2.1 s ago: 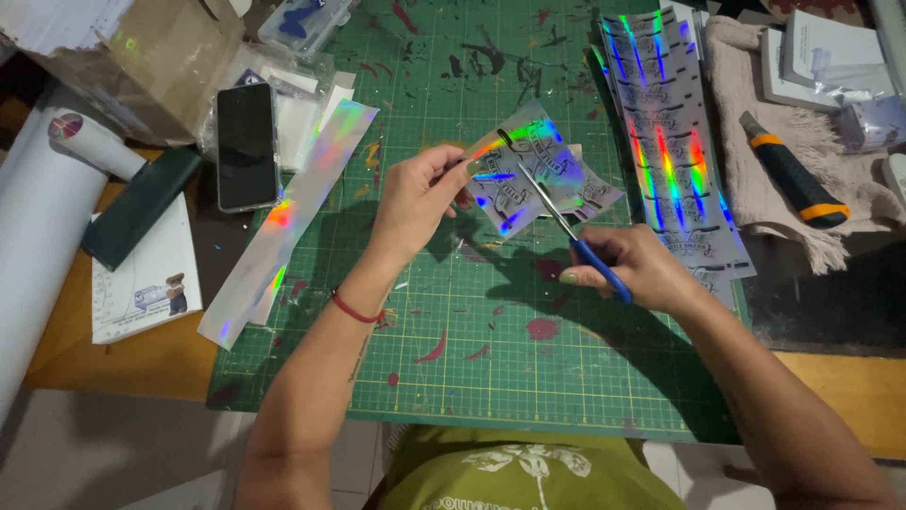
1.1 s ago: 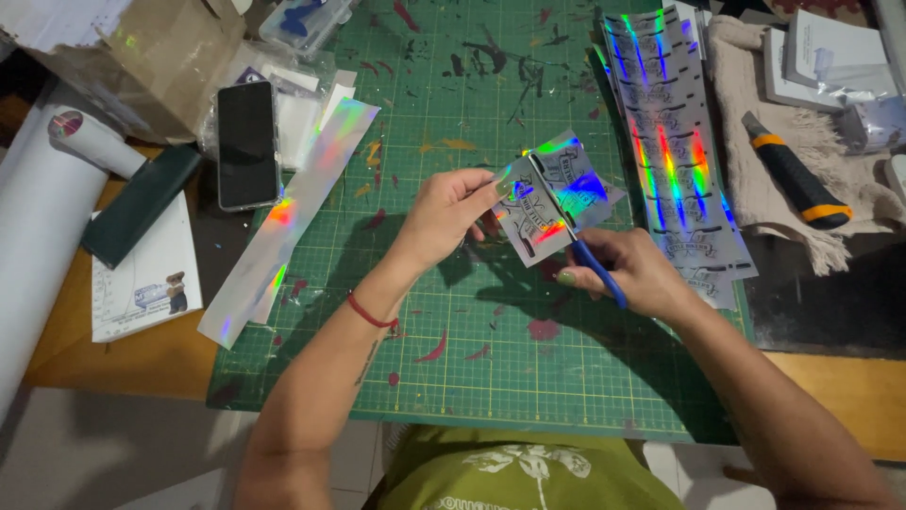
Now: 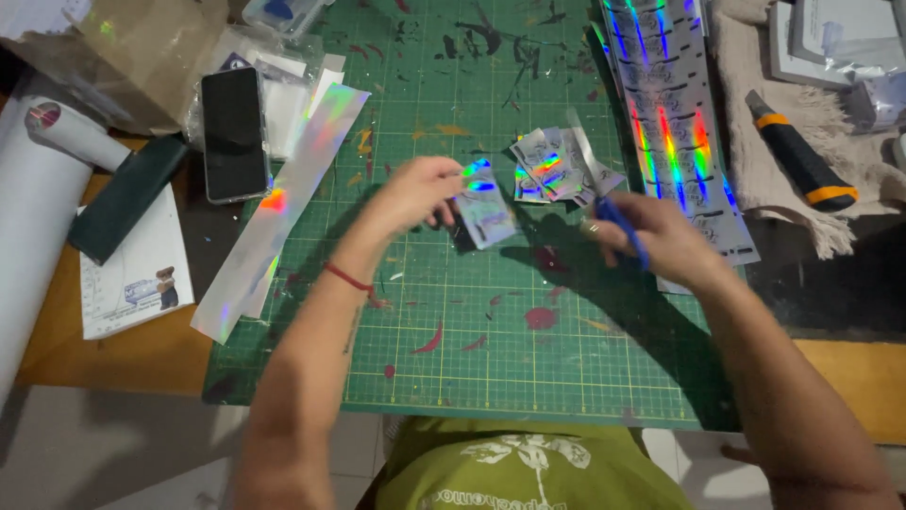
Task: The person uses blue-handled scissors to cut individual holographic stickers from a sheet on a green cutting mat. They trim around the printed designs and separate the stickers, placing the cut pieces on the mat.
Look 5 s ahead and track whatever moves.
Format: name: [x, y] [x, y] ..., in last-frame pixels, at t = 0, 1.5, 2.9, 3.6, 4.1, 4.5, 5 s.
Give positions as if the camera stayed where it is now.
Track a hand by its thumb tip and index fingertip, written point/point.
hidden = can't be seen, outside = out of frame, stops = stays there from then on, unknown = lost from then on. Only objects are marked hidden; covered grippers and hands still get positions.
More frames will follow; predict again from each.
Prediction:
blue-handled scissors: [604, 203] [833, 109] [693, 189] [602, 230] [578, 234] stops
short holographic sticker piece: [483, 205] [560, 156] hidden hidden hidden hidden hidden
long holographic sticker strip: [671, 120] [698, 132] [508, 231] [435, 206] [437, 218] stops
left hand: [461, 185]/[463, 184] [687, 199]/[642, 204] [560, 223]/[567, 153] [445, 162]/[445, 153] [466, 181]/[462, 176] stops
right hand: [591, 225]/[594, 234] [777, 120]/[793, 111] [630, 225]/[651, 174] [575, 264]/[587, 246] [556, 281]/[569, 265] [559, 275]/[568, 261] [569, 271]/[578, 269]

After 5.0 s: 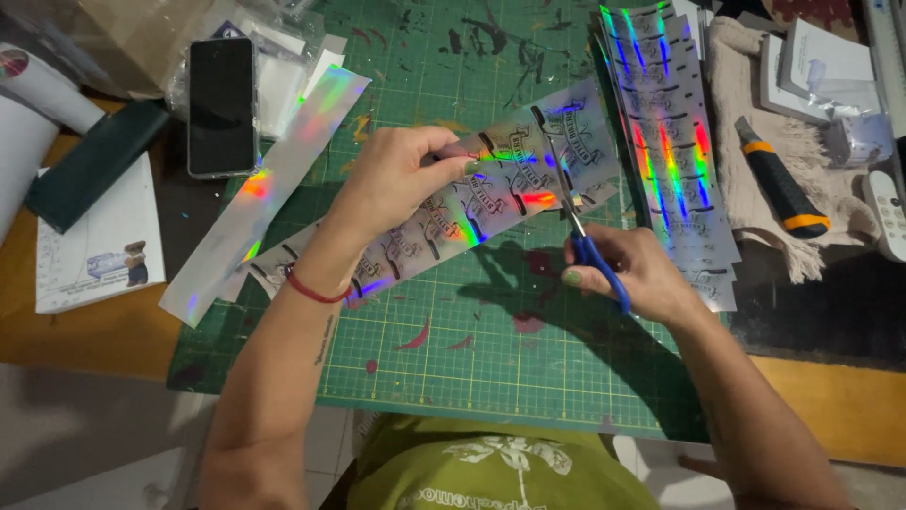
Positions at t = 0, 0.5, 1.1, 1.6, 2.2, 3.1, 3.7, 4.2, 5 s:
blue-handled scissors: [580, 235] [581, 233] [574, 237] [581, 242] [583, 235] [587, 210] [583, 221] [574, 228] [581, 225]
long holographic sticker strip: [442, 203] [441, 201] [443, 228] [447, 234] [450, 228] [440, 209] [418, 157] [452, 186] [455, 187]
left hand: [468, 172]/[466, 168] [463, 171]/[461, 167] [477, 174]/[484, 184] [491, 179]/[481, 201] [492, 172]/[470, 208] [445, 185]/[447, 181] [422, 132]/[427, 123] [464, 145]/[470, 143] [462, 145]/[470, 143]
right hand: [564, 274]/[571, 273] [563, 275]/[573, 272] [558, 280]/[566, 272] [556, 267]/[565, 275] [560, 262]/[570, 267] [575, 244]/[578, 245] [564, 247]/[568, 247] [557, 267]/[562, 255] [563, 260]/[568, 260]

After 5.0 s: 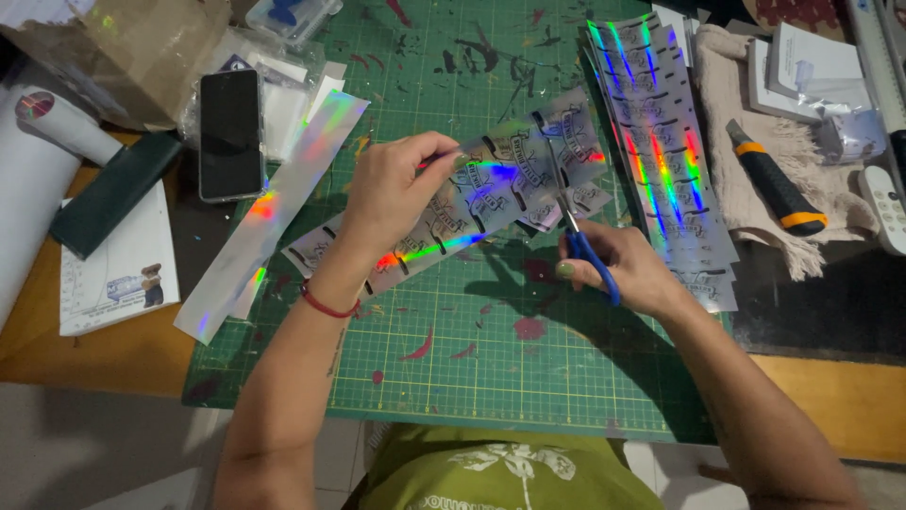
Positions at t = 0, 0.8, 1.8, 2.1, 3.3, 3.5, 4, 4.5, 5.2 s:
blue-handled scissors: [575, 231] [574, 232] [581, 236] [583, 236] [589, 234] [585, 234] [576, 227] [562, 246] [558, 246]
long holographic sticker strip: [450, 200] [448, 197] [464, 237] [465, 233] [472, 248] [465, 248] [438, 244] [432, 192] [455, 210]
left hand: [455, 160]/[463, 158] [442, 160]/[455, 162] [475, 193]/[479, 207] [478, 196]/[482, 209] [488, 210]/[498, 226] [480, 209]/[491, 220] [474, 210]/[481, 213] [443, 145]/[444, 147] [475, 160]/[478, 167]
right hand: [559, 266]/[565, 266] [561, 268]/[572, 270] [556, 266]/[566, 266] [558, 263]/[569, 267] [551, 259]/[571, 280] [560, 265]/[586, 288] [572, 263]/[587, 269] [553, 283]/[557, 280] [540, 285]/[550, 277]

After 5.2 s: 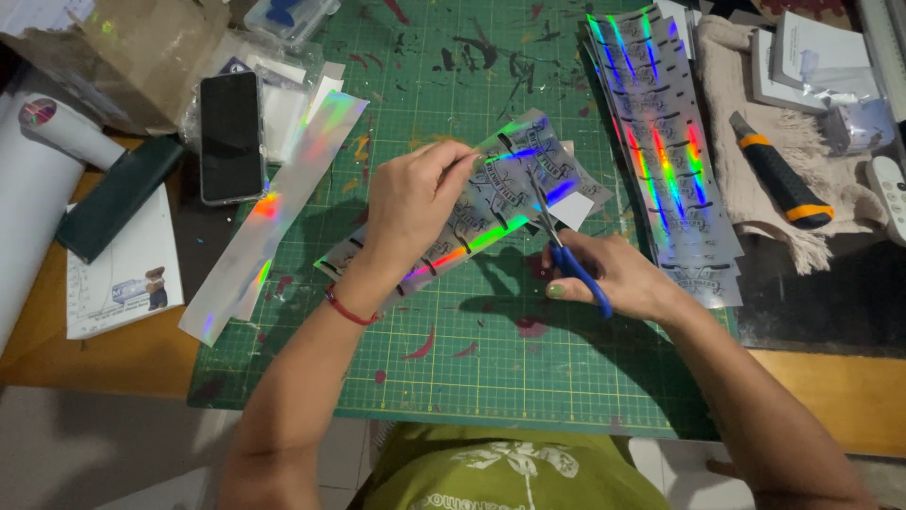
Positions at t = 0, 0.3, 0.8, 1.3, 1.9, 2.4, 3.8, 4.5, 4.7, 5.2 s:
blue-handled scissors: [558, 244] [558, 244] [561, 239] [563, 243] [562, 244] [564, 240] [563, 244] [583, 211] [579, 211] [563, 235]
long holographic sticker strip: [453, 210] [453, 211] [457, 210] [452, 213] [464, 243] [466, 240] [451, 268] [473, 223] [458, 206] [479, 184]
left hand: [472, 159]/[475, 166] [472, 159]/[476, 168] [466, 154]/[474, 164] [463, 156]/[469, 165] [491, 184]/[494, 190] [488, 180]/[493, 190] [505, 201]/[494, 220] [467, 210]/[473, 199] [450, 186]/[453, 171] [457, 169]/[465, 160]
right hand: [540, 283]/[550, 275] [543, 283]/[550, 277] [547, 279]/[559, 280] [554, 285]/[570, 283] [550, 284]/[556, 273] [548, 280]/[562, 278] [547, 284]/[576, 293] [567, 240]/[592, 267] [569, 243]/[577, 249] [546, 281]/[556, 260]

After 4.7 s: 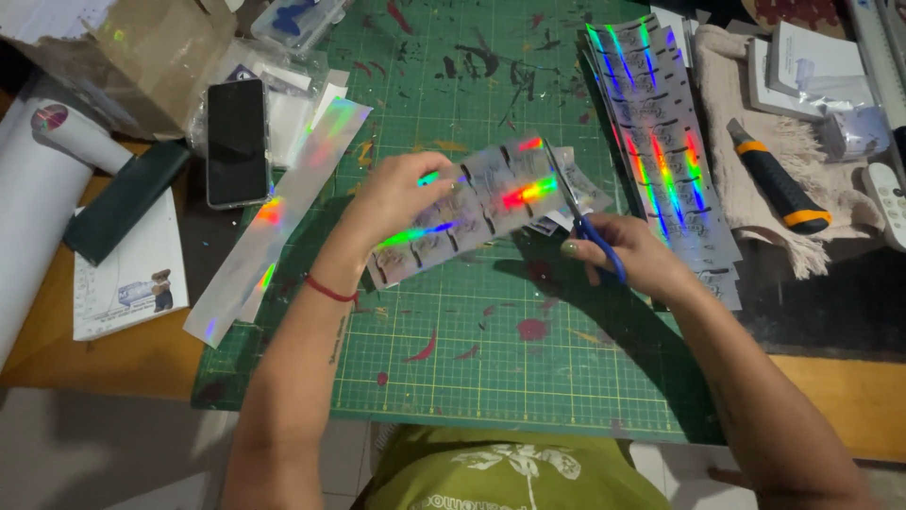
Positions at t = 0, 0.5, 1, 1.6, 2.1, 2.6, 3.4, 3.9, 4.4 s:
blue-handled scissors: [580, 217] [565, 241] [571, 236] [573, 239] [574, 240] [571, 247] [575, 243] [555, 257] [564, 287]
long holographic sticker strip: [462, 211] [483, 190] [489, 196] [482, 195] [476, 198] [485, 246] [488, 242] [466, 255] [438, 226]
left hand: [454, 192]/[457, 178] [461, 175]/[469, 166] [465, 176]/[475, 175] [459, 177]/[465, 173] [455, 182]/[461, 179] [486, 212]/[493, 218] [491, 209]/[481, 226] [491, 195]/[486, 207] [469, 188]/[462, 197]
right hand: [570, 248]/[579, 255] [548, 285]/[558, 265] [558, 277]/[565, 267] [558, 276]/[572, 276] [562, 282]/[576, 278] [554, 290]/[561, 276] [562, 280]/[572, 274] [540, 295]/[548, 292] [564, 323]/[578, 333]

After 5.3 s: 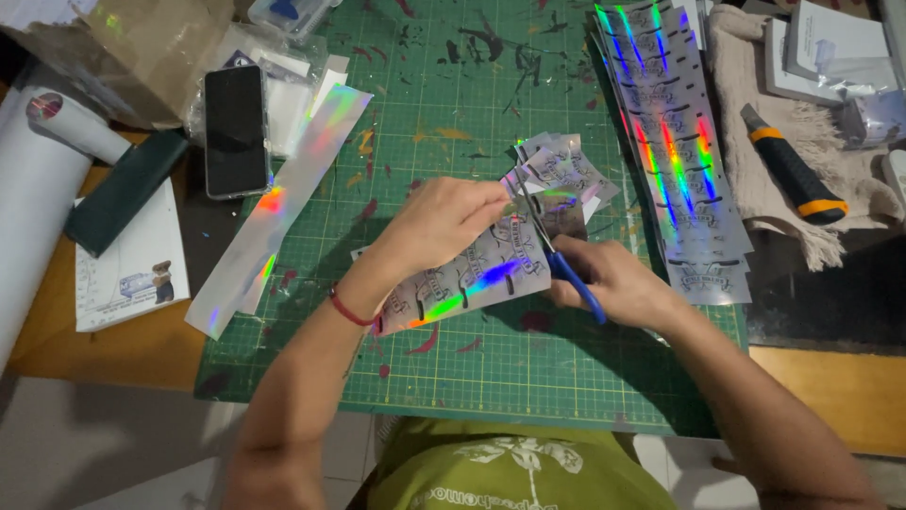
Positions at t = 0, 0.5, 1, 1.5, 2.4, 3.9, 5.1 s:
blue-handled scissors: [552, 251] [554, 247] [585, 220] [581, 221] [570, 228] [568, 233] [552, 248]
long holographic sticker strip: [464, 269] [460, 270] [487, 230] [469, 154] [494, 180] [497, 220] [467, 242]
left hand: [502, 203]/[511, 212] [504, 204]/[504, 215] [481, 213]/[482, 210] [431, 147]/[435, 149] [457, 162]/[466, 158] [481, 200]/[479, 214] [489, 186]/[485, 188]
right hand: [541, 293]/[551, 290] [541, 282]/[551, 284] [567, 248]/[576, 260] [559, 254]/[561, 247] [554, 267]/[564, 263] [554, 274]/[566, 271] [542, 289]/[545, 285]

